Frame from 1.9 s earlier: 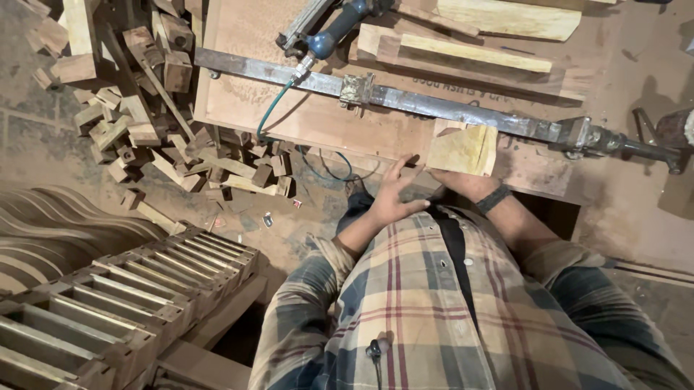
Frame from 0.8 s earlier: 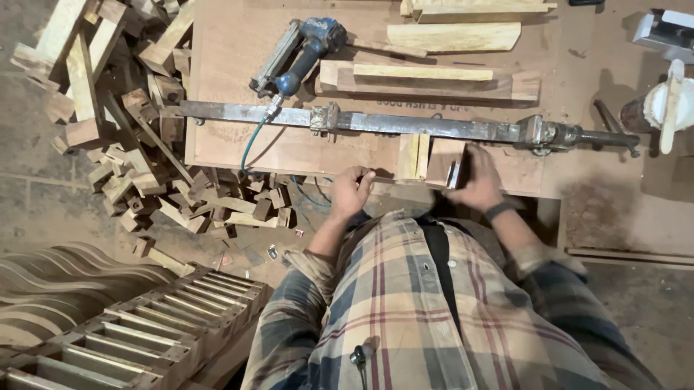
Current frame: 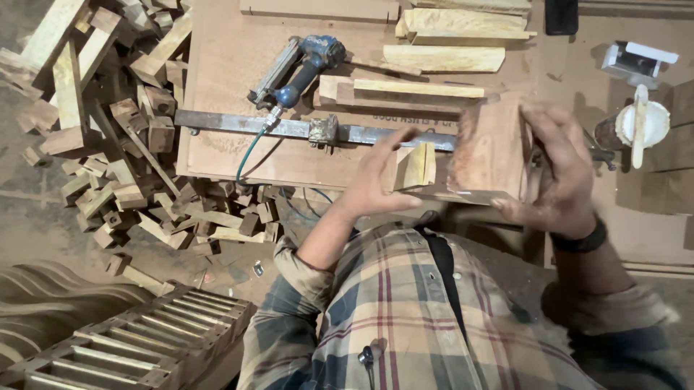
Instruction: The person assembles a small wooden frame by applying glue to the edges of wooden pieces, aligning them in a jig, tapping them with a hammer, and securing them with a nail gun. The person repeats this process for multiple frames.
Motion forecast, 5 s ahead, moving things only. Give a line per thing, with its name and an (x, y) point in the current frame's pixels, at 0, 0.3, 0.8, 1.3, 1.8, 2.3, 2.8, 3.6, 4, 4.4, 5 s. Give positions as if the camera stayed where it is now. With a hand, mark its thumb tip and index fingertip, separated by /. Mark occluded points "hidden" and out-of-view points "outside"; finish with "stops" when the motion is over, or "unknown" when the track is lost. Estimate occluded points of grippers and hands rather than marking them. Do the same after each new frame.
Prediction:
pale yellow wooden rail: (416, 168) (419, 166) (416, 167) (422, 175) (420, 171) (418, 167) (427, 173) (440, 175) (429, 156) (425, 148) (425, 139)
wooden end block with dark grain: (490, 149) (462, 145) (450, 140) (461, 146) (456, 148) (461, 143) (448, 142) (539, 169) (515, 147) (506, 143) (504, 128)
plain wooden end block: hidden hidden hidden hidden hidden hidden hidden (351, 143) (346, 130) (349, 123) (348, 120)
left hand: (416, 202)/(405, 133) (427, 193)/(423, 138) (430, 196)/(422, 137) (435, 193)/(425, 141) (423, 195)/(431, 104) (425, 191)/(431, 101) (422, 194)/(401, 120) (371, 159)/(339, 151) (368, 145)/(330, 133) (370, 146)/(340, 126) (349, 146)/(343, 113)
right hand: (497, 199)/(525, 114) (472, 193)/(468, 111) (460, 192)/(448, 128) (464, 201)/(448, 141) (472, 197)/(445, 140) (458, 156)/(456, 66) (427, 143)/(439, 76) (527, 188)/(547, 154) (502, 159)/(536, 131) (480, 169)/(510, 122) (476, 147)/(507, 94)

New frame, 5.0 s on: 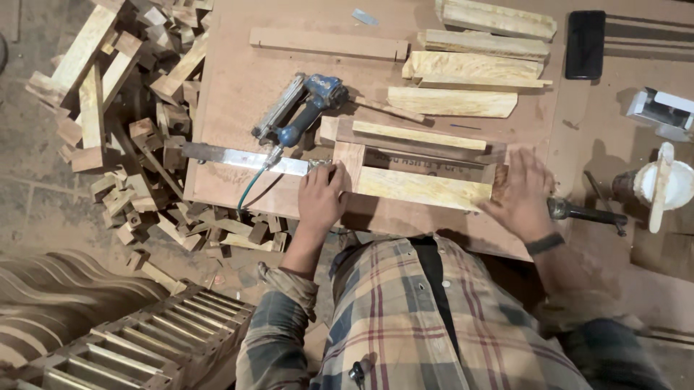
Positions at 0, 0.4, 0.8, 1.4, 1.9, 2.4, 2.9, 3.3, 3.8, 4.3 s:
long wooden jig piece with yellow strip: (419, 140) (419, 137) (431, 240) (420, 233) (420, 223) (421, 211) (425, 212) (435, 214) stops
long metal bar clamp: (298, 167) (298, 167) (298, 167) (298, 167) (298, 167) (298, 167) (298, 167) (298, 167) (327, 178) (340, 175)
left hand: (345, 193)/(339, 162) (357, 201)/(363, 175) (364, 237)/(365, 211) (350, 201)/(355, 214) (355, 204)/(361, 201) (357, 195)/(359, 198) (400, 227)/(396, 220) (426, 217)/(423, 164) (409, 213)/(420, 167) (411, 213)/(420, 169)
right hand: (475, 203)/(511, 152) (470, 154)/(476, 138) (485, 256)/(488, 242) (480, 270)/(483, 256) (475, 248)/(483, 240) (481, 221)/(512, 216) (485, 219)/(501, 212) (483, 219)/(501, 213) (596, 220)/(613, 212) (606, 210)/(610, 201)

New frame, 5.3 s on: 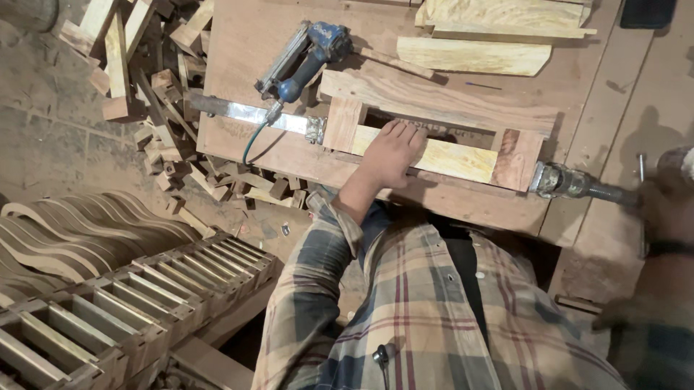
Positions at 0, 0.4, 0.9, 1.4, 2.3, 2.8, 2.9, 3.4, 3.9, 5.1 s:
pale yellow wooden rail: (429, 155) (427, 156) (427, 155) (428, 156) (427, 155) (429, 156) (429, 156) (428, 152) (410, 151) (410, 151)
wooden-handled hammer: (395, 62) (395, 62) (395, 62) (395, 62) (395, 62) (395, 62) (395, 62) (395, 62) (399, 32) (533, 224)
left hand: (412, 176)/(423, 130) (410, 179)/(422, 133) (410, 178)/(423, 132) (413, 178)/(424, 132) (408, 178)/(422, 138) (415, 179)/(424, 134) (414, 179)/(423, 134) (420, 169)/(423, 128) (363, 160)/(349, 123) (354, 167)/(344, 108)
right hand: (644, 172)/(632, 182) (652, 175)/(647, 181) (632, 184)/(638, 179) (648, 202)/(674, 183) (599, 264)/(595, 262) (658, 273)/(638, 270) (651, 273)/(639, 273) (500, 118)/(507, 95) (443, 42)/(447, 40) (504, 250)/(529, 254)

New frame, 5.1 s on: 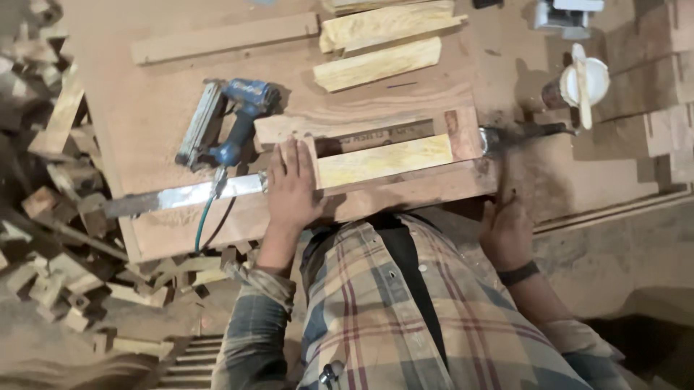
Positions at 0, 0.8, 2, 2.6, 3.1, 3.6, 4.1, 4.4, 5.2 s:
wooden-handled hammer: (503, 173) (359, 189) (516, 171) (493, 148) (454, 164) (373, 161) (336, 58) stops
blue pneumatic nail gun: (228, 119) (228, 119) (228, 119) (228, 119) (228, 119) (228, 119) (218, 98) (378, 89) (350, 158)
left hand: (329, 195)/(299, 142) (318, 193)/(280, 152) (442, 165)/(397, 122) (462, 155)/(412, 112) (348, 177)/(291, 150) (298, 181)/(262, 154) (245, 138)/(224, 141) (361, 199)/(346, 177) (372, 171)/(386, 172)
right hand: (489, 205)/(508, 199) (397, 201)/(403, 199) (528, 190)/(526, 188) (515, 165)/(510, 161) (481, 190)/(479, 171) (397, 187)/(387, 165) (373, 161)/(376, 134) (361, 127)/(363, 111) (357, 176)/(373, 178)

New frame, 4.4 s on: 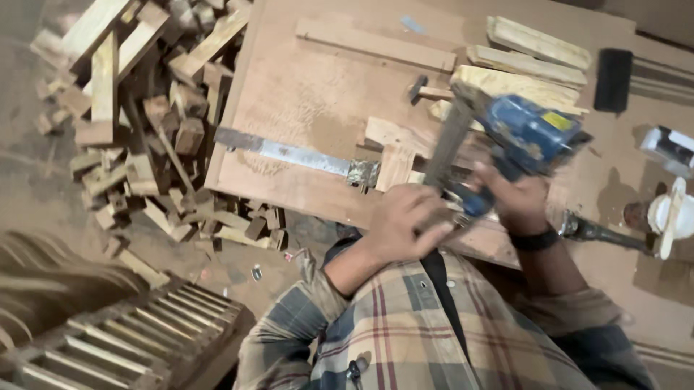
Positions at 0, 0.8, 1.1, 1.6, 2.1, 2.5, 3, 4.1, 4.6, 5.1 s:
blue pneumatic nail gun: (504, 139) (443, 186) (442, 184) (448, 182) (540, 226) (578, 261) (579, 263) (585, 247) (583, 251) (570, 205)
left hand: (442, 225)/(435, 200) (444, 209)/(454, 215) (444, 204)/(455, 212) (442, 211)/(455, 203) (430, 223)/(428, 196) (417, 226)/(409, 180) (421, 226)/(408, 178) (420, 222)/(410, 177) (420, 225)/(410, 179) (428, 226)/(418, 190)
right hand: (472, 164)/(477, 152) (442, 204)/(453, 213) (440, 201)/(439, 195) (437, 194)/(441, 188) (539, 227)/(534, 231) (576, 261)/(573, 287) (573, 263)/(571, 291) (580, 244)/(575, 266) (580, 251)/(576, 272) (584, 206)/(561, 204)

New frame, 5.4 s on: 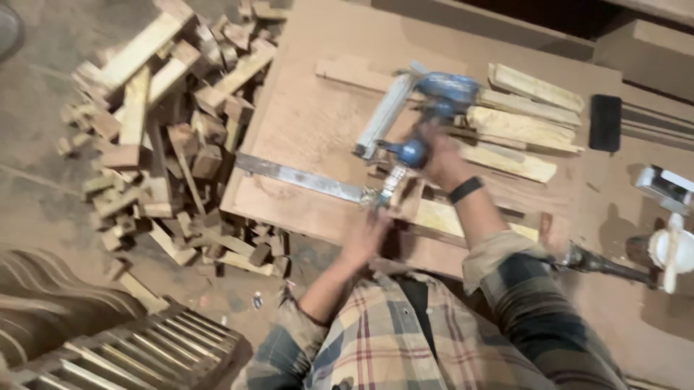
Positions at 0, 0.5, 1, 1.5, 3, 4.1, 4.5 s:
pale yellow wooden rail: (455, 221) (455, 221) (488, 240) (488, 241) (472, 236) (472, 239) (476, 242)
long metal bar clamp: (372, 198) (372, 198) (379, 203) (391, 199) (379, 204) (416, 206) (369, 202)
blue pneumatic nail gun: (421, 113) (353, 150) stops
left hand: (390, 219)/(389, 205) (336, 215)/(329, 198) (499, 245)/(487, 216) (502, 236)/(477, 223) (471, 259)/(480, 223) (467, 261)/(479, 222) (479, 262)/(482, 225)
right hand: (425, 129)/(415, 134) (527, 266)/(526, 265) (630, 279)/(628, 293) (646, 346)/(627, 346) (627, 292)/(613, 281) outside/(689, 293) (573, 349)/(575, 347)

